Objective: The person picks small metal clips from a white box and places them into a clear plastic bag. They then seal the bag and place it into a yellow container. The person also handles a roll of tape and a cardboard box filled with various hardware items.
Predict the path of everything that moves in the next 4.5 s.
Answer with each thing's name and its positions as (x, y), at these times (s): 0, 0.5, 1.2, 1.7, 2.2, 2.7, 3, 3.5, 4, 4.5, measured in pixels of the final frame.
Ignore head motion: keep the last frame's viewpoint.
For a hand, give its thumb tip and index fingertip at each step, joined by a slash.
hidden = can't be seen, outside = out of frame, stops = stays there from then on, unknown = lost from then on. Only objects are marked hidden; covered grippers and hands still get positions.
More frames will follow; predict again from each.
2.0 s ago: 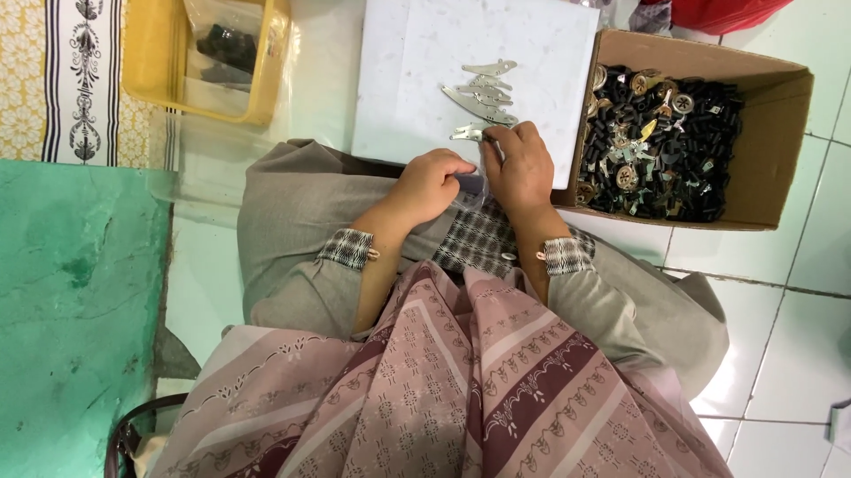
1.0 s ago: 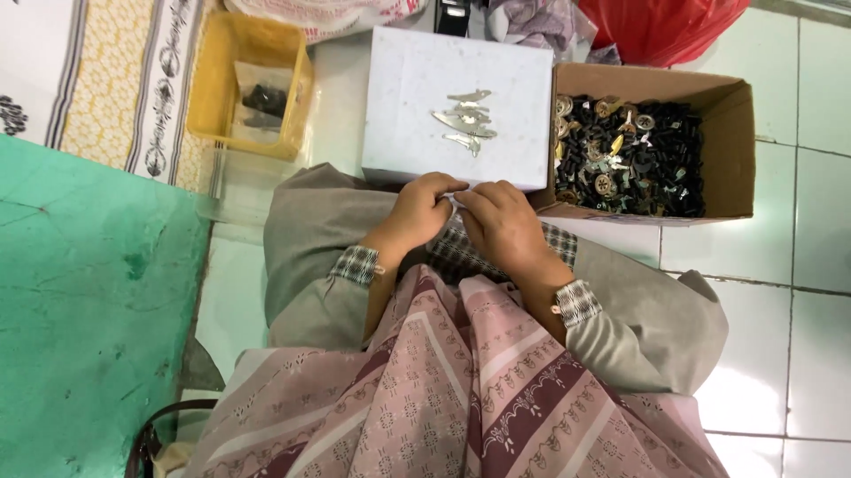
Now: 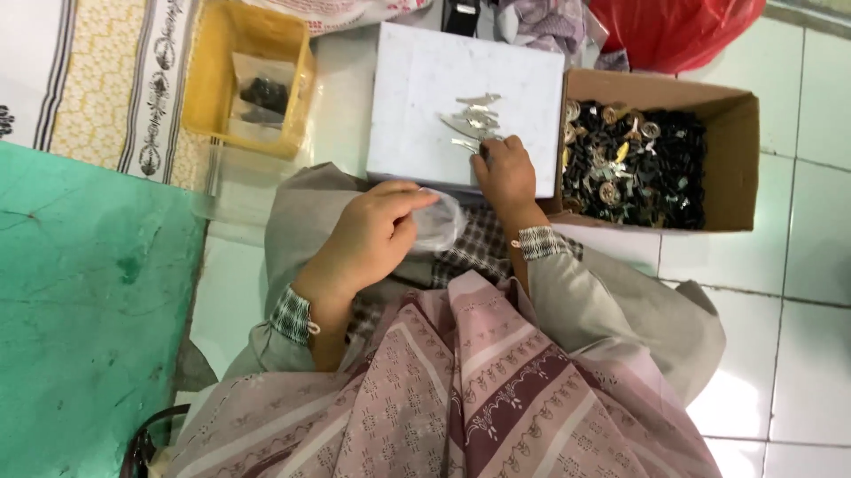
clear plastic bag: (436, 223) (455, 244) (459, 237) (482, 252) (471, 246) (468, 199) (476, 221) (474, 226) (465, 235) (479, 258)
long curved silver clip: (468, 129) (468, 129) (468, 129) (468, 129) (471, 130) (475, 121) (469, 140) (516, 153) hidden hidden
left hand: (412, 225)/(442, 208) (420, 236)/(456, 220) (441, 224)/(467, 211) (449, 243)/(487, 229) (441, 237)/(478, 224) (443, 205)/(476, 192) (445, 220)/(480, 207) (449, 224)/(475, 208) (451, 229)/(477, 212) (447, 254)/(482, 237)
right hand: (478, 157)/(488, 145) (479, 156)/(484, 150) (485, 230)/(481, 231) (520, 170)/(519, 167) (489, 147)/(503, 131) (496, 151)/(502, 144) (492, 159)/(495, 154) (542, 160)/(544, 153) (501, 225)/(500, 221) (509, 169)/(510, 160)

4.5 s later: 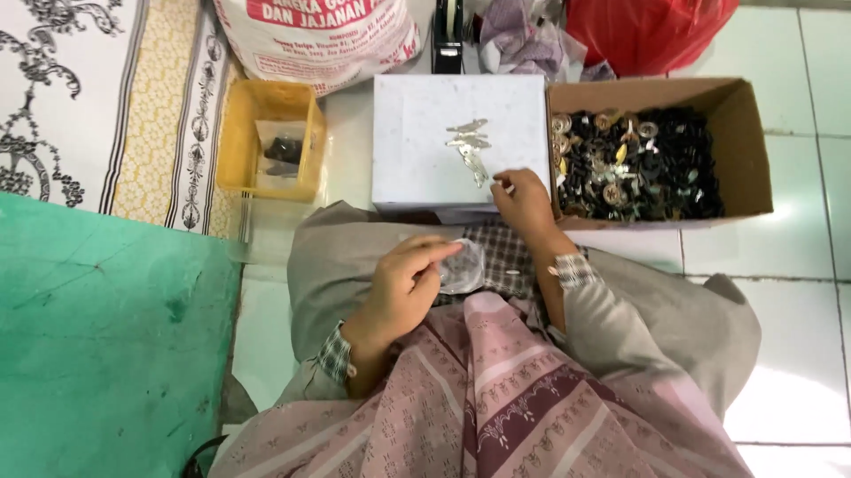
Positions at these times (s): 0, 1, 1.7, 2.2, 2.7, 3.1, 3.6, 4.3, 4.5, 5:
clear plastic bag: (460, 264) (468, 253) (459, 256) (458, 251) (455, 228) (481, 253) (469, 248) (475, 246) (468, 239) (462, 246)
silver pronged clip: (469, 158) (472, 163) (473, 259) hidden hidden hidden hidden hidden hidden hidden
left hand: (432, 264)/(459, 244) (444, 259)/(473, 237) (437, 254)/(457, 234) (434, 247)/(457, 228) (434, 220)/(458, 205) (453, 249)/(481, 234) (449, 251)/(472, 235) (454, 246)/(475, 226) (451, 236)/(467, 217) (446, 240)/(466, 223)
right hand: (497, 186)/(497, 179) (488, 178)/(488, 176) (480, 255)/(474, 252) (510, 214)/(508, 211) (492, 173)/(495, 165) (487, 174)/(489, 175) (480, 172)/(486, 165) (486, 165)/(483, 161) (487, 216)/(480, 215) (473, 253)/(480, 251)

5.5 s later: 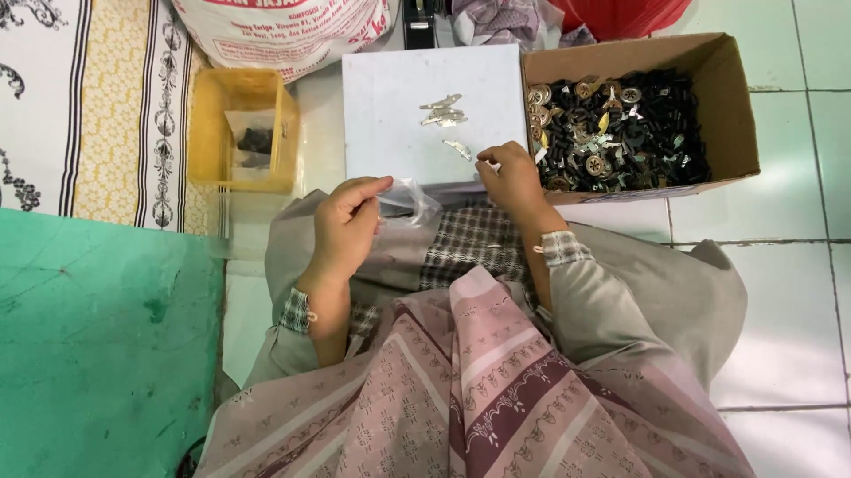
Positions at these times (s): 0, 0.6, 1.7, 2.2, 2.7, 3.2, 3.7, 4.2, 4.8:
clear plastic bag: (407, 207) (415, 206) (434, 206) (431, 194) (424, 192) (444, 218) (432, 210) stops
left hand: (371, 200)/(391, 182) (382, 208)/(399, 184) (404, 197)/(426, 181) (409, 184)/(430, 168) (395, 187)/(423, 167) (421, 213)/(444, 195) (412, 210)/(433, 194) (417, 214)/(437, 196) (412, 208)/(430, 191)
right hand: (482, 159)/(481, 153) (462, 151)/(468, 150) (463, 150)/(459, 142) (446, 178)/(432, 183) (436, 196)/(436, 199) (469, 134)/(464, 120) (460, 118)/(462, 108) (462, 130)/(462, 126) (462, 189)/(456, 184)

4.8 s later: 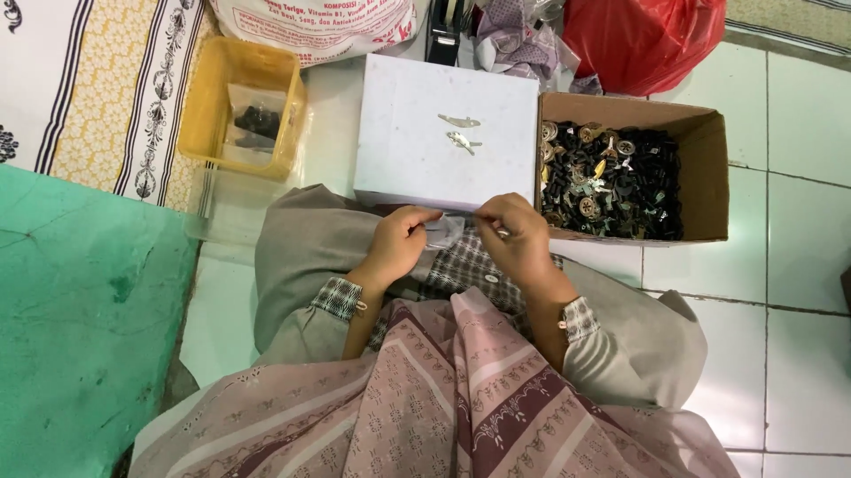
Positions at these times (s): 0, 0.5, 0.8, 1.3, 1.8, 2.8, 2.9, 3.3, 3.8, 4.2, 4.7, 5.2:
clear plastic bag: (444, 232) (452, 236) (453, 233) (446, 241) (440, 237) (448, 246) (445, 242) (450, 237) (444, 231) (430, 254) (436, 239) (441, 242)
small silver clip: (468, 143) (468, 143) (468, 143) (468, 143) (468, 143) (468, 143) (465, 144) (460, 149) (449, 187) hidden hidden hidden
left hand: (421, 226)/(441, 213) (424, 235)/(450, 218) (425, 235)/(454, 221) (423, 237)/(446, 223) (417, 234)/(437, 219) (422, 242)/(446, 231) (422, 241)/(445, 229) (427, 233)/(452, 220) (422, 229)/(439, 220) (415, 241)/(434, 227) (411, 233)/(441, 216) (416, 242)/(437, 228)
right hand: (477, 218)/(473, 214) (486, 179)/(486, 176) (470, 151)/(474, 144) (467, 150)/(468, 146) (467, 230)/(462, 226) (475, 165)/(477, 156) (471, 161)/(475, 148) (467, 157)/(471, 151) (460, 194)/(453, 188) (441, 253)/(441, 255) (444, 251)/(446, 247) (465, 200)/(463, 194)

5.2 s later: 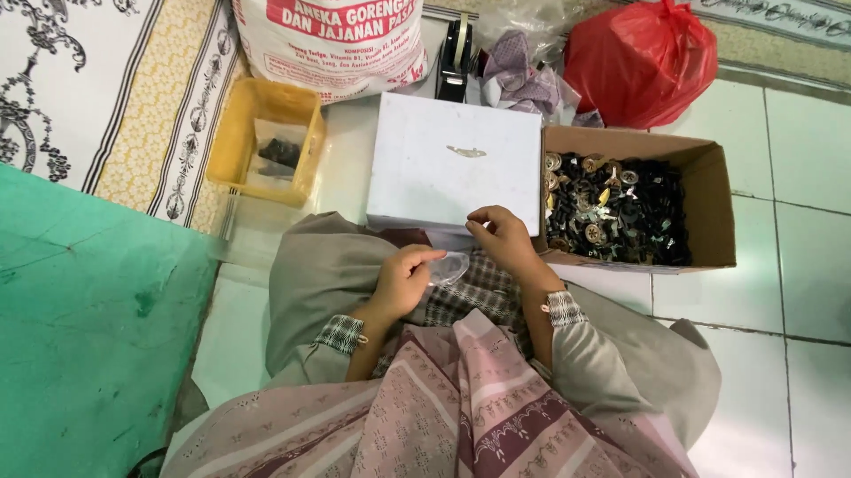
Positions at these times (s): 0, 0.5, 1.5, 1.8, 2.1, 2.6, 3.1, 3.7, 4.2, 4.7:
clear plastic bag: (448, 267) (446, 256) (448, 259) (438, 277) (446, 280) (462, 266) (466, 273) (518, 300) (511, 294) (494, 280)
left hand: (424, 266)/(445, 253) (422, 258)/(441, 246) (424, 259)/(444, 255) (427, 268)/(448, 260) (425, 265)/(455, 256) (434, 254)/(453, 248) (462, 307)/(464, 275) (473, 324)/(471, 317) (459, 320)/(457, 316) (452, 308)/(451, 302)
right hand: (471, 227)/(470, 221) (473, 167)/(474, 153) (473, 256)/(465, 254) (452, 276)/(450, 279) (450, 301)/(450, 286) (474, 275)/(472, 272) (495, 264)/(492, 262) (528, 304)/(544, 242) (654, 264)/(672, 253) (602, 285)/(614, 238)

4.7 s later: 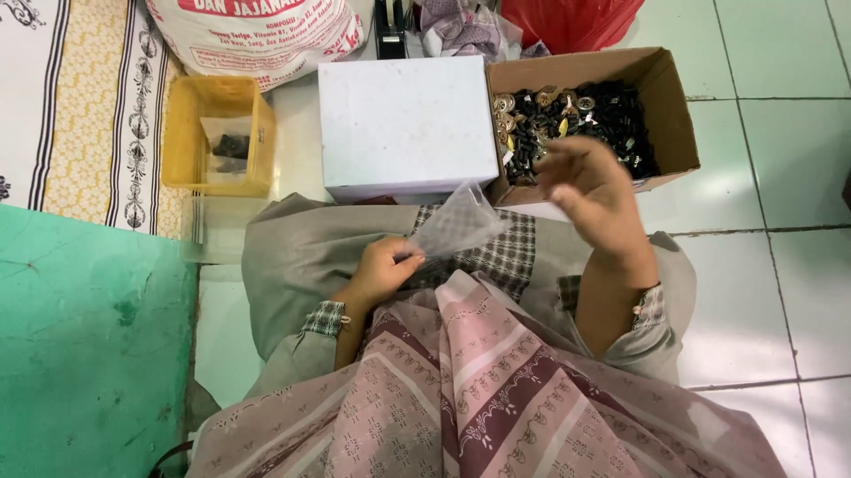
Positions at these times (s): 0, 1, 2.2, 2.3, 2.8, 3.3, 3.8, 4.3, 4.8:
clear plastic bag: (460, 226) (451, 223) (427, 259) (428, 263) (428, 261) (441, 290) (436, 274) (435, 269) (450, 283)
left hand: (424, 261)/(423, 256) (420, 265)/(422, 253) (412, 230)/(416, 233) (416, 232)/(414, 233) (414, 243)/(417, 244) (413, 323)/(401, 332) (394, 234)/(385, 271) (378, 233)/(386, 258) (403, 266)/(407, 278)
right hand: (544, 196)/(549, 149) (482, 213)/(486, 213) (453, 271)/(454, 275) (450, 275)/(452, 278) (438, 293)/(438, 290) (451, 287)/(453, 279) (458, 277)/(472, 264) (467, 285)/(471, 268) (490, 286)/(488, 284)

